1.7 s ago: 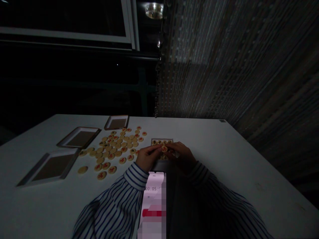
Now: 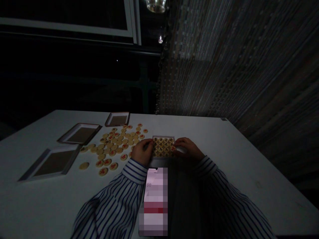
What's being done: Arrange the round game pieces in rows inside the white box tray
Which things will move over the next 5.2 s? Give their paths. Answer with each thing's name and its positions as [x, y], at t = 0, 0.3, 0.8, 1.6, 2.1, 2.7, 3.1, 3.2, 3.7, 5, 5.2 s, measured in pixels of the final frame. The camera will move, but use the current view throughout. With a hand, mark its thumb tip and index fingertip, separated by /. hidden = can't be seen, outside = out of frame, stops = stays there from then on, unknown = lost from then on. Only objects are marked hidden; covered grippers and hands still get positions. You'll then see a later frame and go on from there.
left hand: [153, 143]/[153, 141] [153, 143]/[153, 141] [153, 143]/[153, 141] [153, 143]/[153, 142] [153, 143]/[153, 142] [153, 143]/[153, 142] [153, 144]/[153, 142] [153, 144]/[153, 142] [153, 144]/[153, 142] [134, 137]/[134, 135] [133, 137]/[133, 135]
right hand: [174, 151]/[173, 146] [175, 153]/[174, 148] [174, 154]/[174, 150] [175, 156]/[174, 151] [174, 156]/[173, 151] [174, 156]/[173, 151] [174, 156]/[173, 151] [174, 156]/[173, 151] [175, 156]/[173, 151] [182, 141]/[178, 140] [179, 140]/[175, 139]

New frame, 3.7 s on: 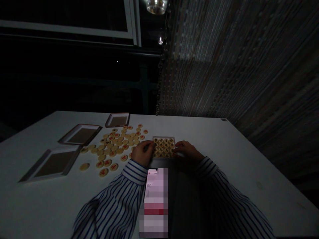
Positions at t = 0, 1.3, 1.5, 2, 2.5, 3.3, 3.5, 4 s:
round wooden game piece with red character: hidden hidden hidden hidden [139, 150] [140, 148] [142, 146] [148, 139]
left hand: [153, 144]/[154, 143] [134, 137]/[134, 135] [133, 137]/[133, 135] [140, 148]/[139, 143] [140, 154]/[139, 147] [141, 151]/[140, 144] [142, 149]/[142, 142] [148, 141]/[149, 135]
right hand: [175, 156]/[173, 152] [182, 142]/[178, 140] [179, 140]/[176, 139] [165, 134]/[162, 133] [159, 140]/[156, 138] [160, 140]/[157, 136] [161, 139]/[158, 135] [166, 135]/[162, 132]

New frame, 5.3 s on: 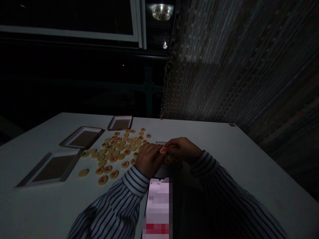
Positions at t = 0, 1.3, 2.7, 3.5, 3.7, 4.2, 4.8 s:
round wooden game piece with red character: [163, 151] [164, 149] [162, 149] [171, 153] [172, 155] [172, 159] [171, 160]
left hand: [164, 154]/[164, 147] [162, 151]/[162, 148] [160, 149]/[160, 147] [155, 149]/[155, 147] stops
right hand: [166, 150]/[165, 149] [167, 150]/[165, 150] [162, 151]/[161, 148] [173, 156]/[174, 154] [173, 158]/[175, 157] [172, 160]/[175, 160] [172, 161]/[174, 161]

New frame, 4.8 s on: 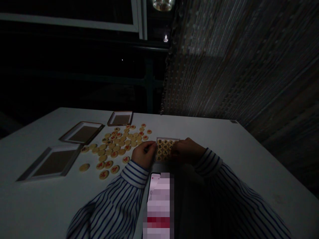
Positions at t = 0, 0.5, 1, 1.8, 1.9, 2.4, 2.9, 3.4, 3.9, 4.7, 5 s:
left hand: [155, 145]/[155, 144] [156, 145]/[156, 144] [156, 145]/[156, 144] [156, 145]/[156, 145] [156, 145]/[156, 145] [156, 146]/[156, 145] [152, 142]/[152, 141] [137, 143]/[136, 141] [125, 154]/[126, 149] [136, 159]/[134, 154] [135, 159]/[134, 155]
right hand: [173, 157]/[175, 157] [173, 158]/[175, 157] [175, 158]/[176, 158] [175, 158]/[176, 158] [174, 158]/[175, 157] [180, 149]/[178, 149] [179, 137]/[176, 137] [178, 136]/[172, 134] [158, 144]/[155, 143] [144, 149]/[143, 150] [145, 148]/[144, 148]

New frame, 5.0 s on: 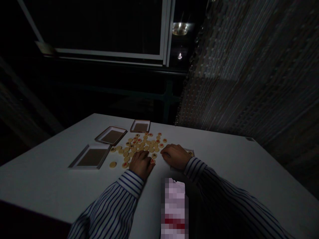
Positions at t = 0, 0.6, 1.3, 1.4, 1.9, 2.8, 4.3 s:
round wooden game piece with red character: [152, 161] [157, 156] [174, 150] [176, 150] [178, 154] stops
left hand: [153, 164]/[151, 160] [157, 159]/[157, 153] [175, 153]/[175, 147] [176, 153]/[176, 147] [178, 157]/[178, 152] [177, 156]/[178, 154] [176, 155]/[176, 154]
right hand: [164, 155]/[162, 154] [173, 150]/[169, 149] [184, 151]/[180, 151] [185, 150]/[180, 150] [182, 153]/[180, 152] [181, 155]/[178, 154] [178, 158]/[176, 154]

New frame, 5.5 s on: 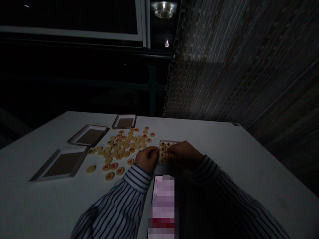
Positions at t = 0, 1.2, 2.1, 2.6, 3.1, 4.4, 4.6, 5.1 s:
left hand: [157, 151]/[158, 149] [157, 151]/[158, 150] [157, 151]/[158, 150] [157, 151]/[159, 150] [158, 152]/[159, 151] [157, 151]/[158, 150] [156, 150]/[157, 149] [151, 149]/[152, 148]
right hand: [170, 157]/[171, 155] [170, 159]/[172, 159] [170, 160]/[172, 159] [170, 160]/[172, 159] [170, 160]/[172, 159] [177, 143]/[173, 139] stops

